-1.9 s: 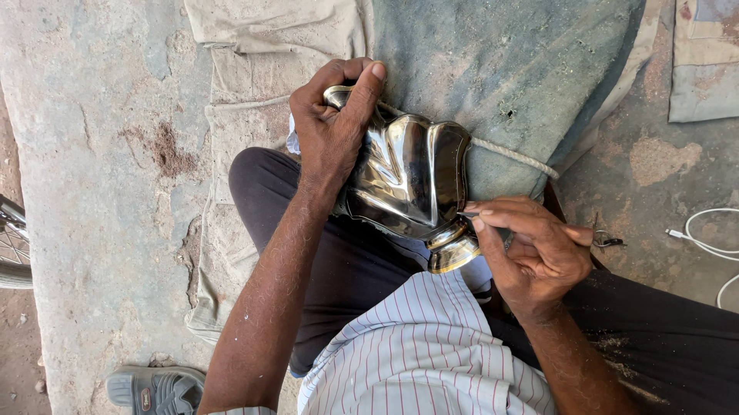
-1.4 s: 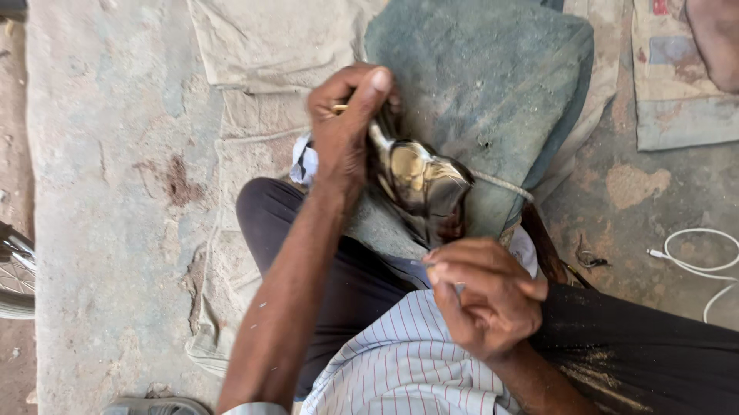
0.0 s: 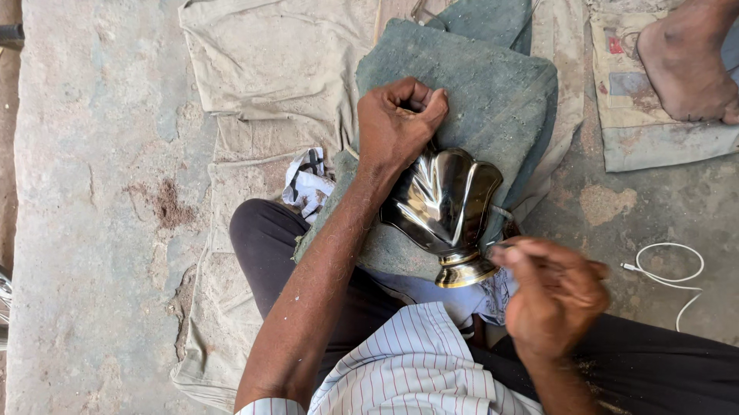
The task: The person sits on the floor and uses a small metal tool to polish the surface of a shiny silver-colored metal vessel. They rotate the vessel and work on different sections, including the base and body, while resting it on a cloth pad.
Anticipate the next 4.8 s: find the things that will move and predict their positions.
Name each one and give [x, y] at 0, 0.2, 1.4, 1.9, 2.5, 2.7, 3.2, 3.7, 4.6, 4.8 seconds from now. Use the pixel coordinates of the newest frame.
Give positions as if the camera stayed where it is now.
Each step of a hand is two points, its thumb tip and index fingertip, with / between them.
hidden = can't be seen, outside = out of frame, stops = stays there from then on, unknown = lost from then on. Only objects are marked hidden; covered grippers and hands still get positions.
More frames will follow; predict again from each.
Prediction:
shiny metal vase with gold rim: [439, 201] [435, 205] [441, 218] stops
small metal tool with wooden handle: [543, 256] [570, 243] [546, 183] [550, 175] [553, 186] [551, 197] [551, 205] [548, 204] [545, 219] [543, 223]
left hand: [442, 92]/[434, 107] [427, 102]/[417, 120] [429, 134]/[406, 119] [432, 134]/[405, 122] [430, 136]/[403, 124] [430, 134]/[403, 125] stops
right hand: [521, 250]/[528, 247] [543, 235]/[551, 231] [497, 179]/[505, 165] [500, 172]/[508, 160] [507, 189]/[516, 177] [505, 196]/[513, 186] [502, 199]/[514, 196] [500, 197]/[511, 194] [500, 214]/[508, 210] [497, 217]/[505, 212]

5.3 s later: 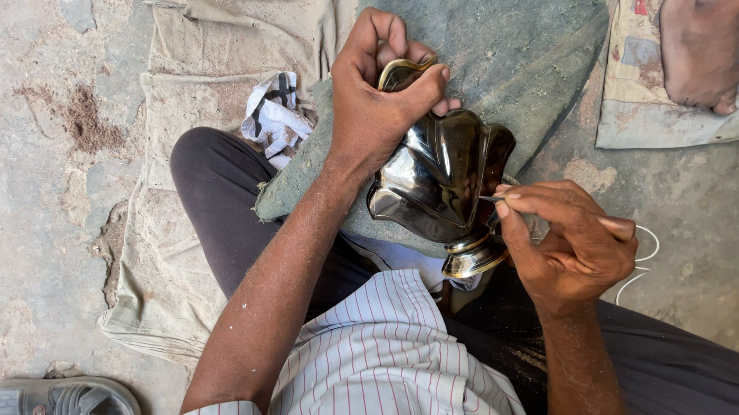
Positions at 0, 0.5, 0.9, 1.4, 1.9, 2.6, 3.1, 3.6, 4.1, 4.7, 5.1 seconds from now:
small metal tool with wooden handle: [558, 214] [553, 226] [548, 233] [544, 243] [540, 248] [570, 171] [577, 162] [575, 171] [568, 189] [567, 189] [562, 199]
left hand: [438, 67]/[406, 53] [439, 68]/[406, 55] [436, 69]/[403, 55] [434, 70]/[404, 56] [433, 71]/[402, 55] [431, 74]/[392, 63] [436, 75]/[400, 64] [438, 74]/[402, 64] [435, 73]/[398, 65] stops
right hand: [505, 204]/[519, 200] [499, 214]/[513, 213] [497, 220]/[510, 219] [497, 230]/[507, 231] [492, 233]/[501, 235] [515, 157]/[530, 155] [518, 146]/[534, 137] [520, 157]/[532, 154] [515, 170]/[532, 166] [513, 171]/[529, 167] [509, 186]/[524, 181]

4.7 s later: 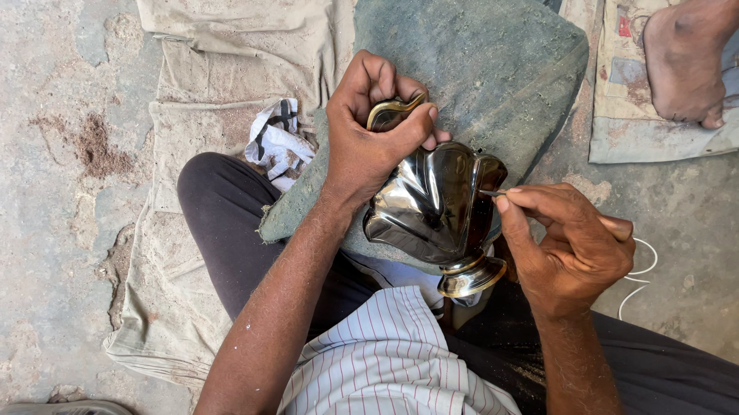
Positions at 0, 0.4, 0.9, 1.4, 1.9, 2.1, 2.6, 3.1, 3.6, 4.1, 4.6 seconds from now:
shiny metal vase with gold rim: [435, 203] [435, 203] [433, 203] [434, 202] [434, 201] [433, 201] [433, 213] [447, 221] [419, 210] [409, 256] [424, 255]
small metal tool with wooden handle: [557, 211] [553, 221] [547, 234] [543, 246] [537, 260] [536, 263] [539, 251] [556, 243] [563, 242] [535, 205] [541, 246]
left hand: [425, 104]/[390, 98] [423, 106]/[389, 97] [422, 105]/[388, 98] [423, 105]/[387, 98] [421, 104]/[388, 97] [422, 104]/[389, 97] [416, 118]/[382, 110] [441, 135]/[401, 120] [346, 151]/[335, 136] [368, 289]/[358, 276] [412, 319]/[396, 303]
right hand: [505, 194]/[519, 190] [502, 208]/[516, 203] [497, 221]/[510, 221] [493, 236]/[508, 233] [490, 244]/[501, 245] [489, 248]/[499, 250] [513, 248]/[523, 246] [545, 240]/[551, 236] [559, 243]/[564, 238] [541, 192]/[545, 192] [500, 243]/[510, 234]

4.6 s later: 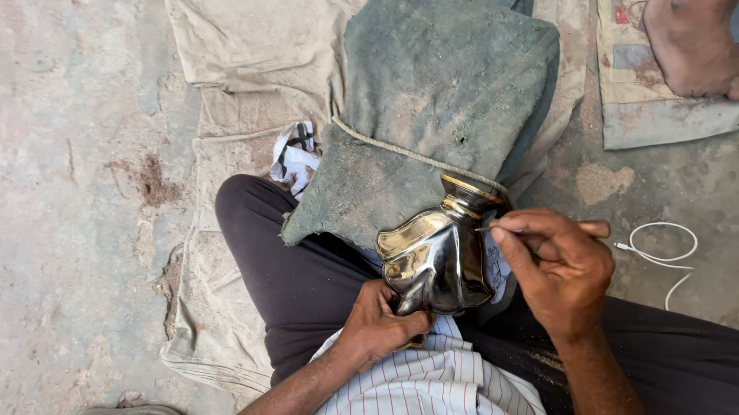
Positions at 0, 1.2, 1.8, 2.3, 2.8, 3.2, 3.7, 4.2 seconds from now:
shiny metal vase with gold rim: [439, 254] [462, 255] stops
small metal tool with wooden handle: [543, 229] [542, 224] [539, 225] [541, 237] [548, 256] [552, 268] [550, 263] [552, 273]
left hand: [431, 317]/[416, 302] [461, 323]/[451, 300] stops
right hand: [503, 231]/[511, 220] [492, 227]/[498, 215] [493, 229]/[497, 219] [496, 241]/[499, 229] [501, 251]/[506, 245] [506, 259]/[511, 251] [505, 259]/[510, 251] [504, 268]/[511, 260]

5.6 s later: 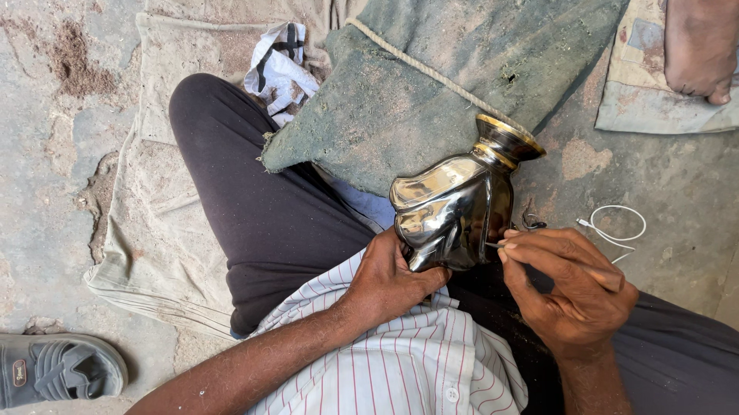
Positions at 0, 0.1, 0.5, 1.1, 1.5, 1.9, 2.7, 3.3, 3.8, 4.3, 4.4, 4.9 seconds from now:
small metal tool with wooden handle: [554, 262] [554, 263] [561, 275] [553, 270] [554, 270] [552, 275] [551, 283] [552, 283] [595, 265] [571, 196] [571, 196] [571, 190]
right hand: [503, 252]/[514, 246] [503, 255]/[513, 248] [510, 257]/[521, 252] [504, 258]/[515, 249] [504, 258]/[512, 252] [502, 263]/[511, 257] [502, 278]/[507, 269] [504, 283]/[506, 275] [537, 256]/[549, 255] [520, 185]/[535, 179] [523, 192]/[538, 182] [518, 183]/[534, 174]

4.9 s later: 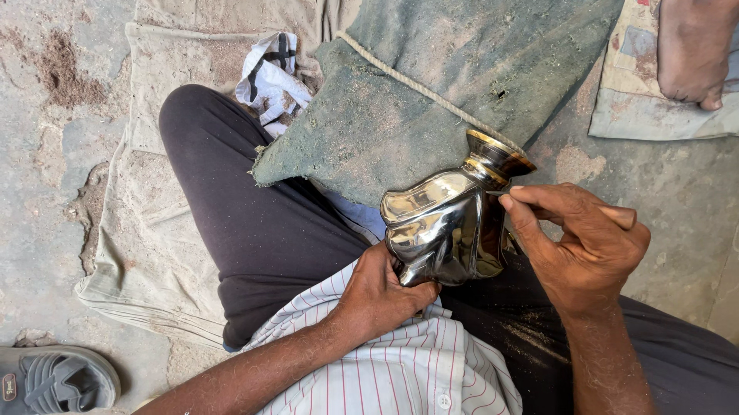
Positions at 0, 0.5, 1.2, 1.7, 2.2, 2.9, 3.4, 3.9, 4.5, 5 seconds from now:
shiny metal vase with gold rim: [449, 218] [447, 218] [446, 217] [446, 217] [446, 216] [447, 217] [447, 216] [446, 216] [453, 230] [493, 148]
small metal tool with wooden handle: [561, 205] [561, 225] [557, 247] [555, 259] [551, 275] [549, 291] [549, 295] [548, 297] [610, 298] [548, 194]
left hand: [429, 288]/[423, 262] [429, 287]/[424, 261] [429, 287]/[424, 263] [430, 286]/[423, 265] [429, 284]/[423, 266] [429, 285]/[425, 262] [430, 286]/[423, 265] [429, 286]/[425, 259] [412, 296]/[412, 268] [436, 153]/[437, 133]
right hand: [509, 198]/[524, 189] [510, 218]/[520, 212] [504, 239]/[518, 234] [505, 252]/[517, 243] [498, 266]/[509, 260] [497, 283]/[506, 278] [497, 290]/[505, 282] [498, 291]/[504, 284] [553, 284]/[570, 284] [524, 189]/[539, 185]

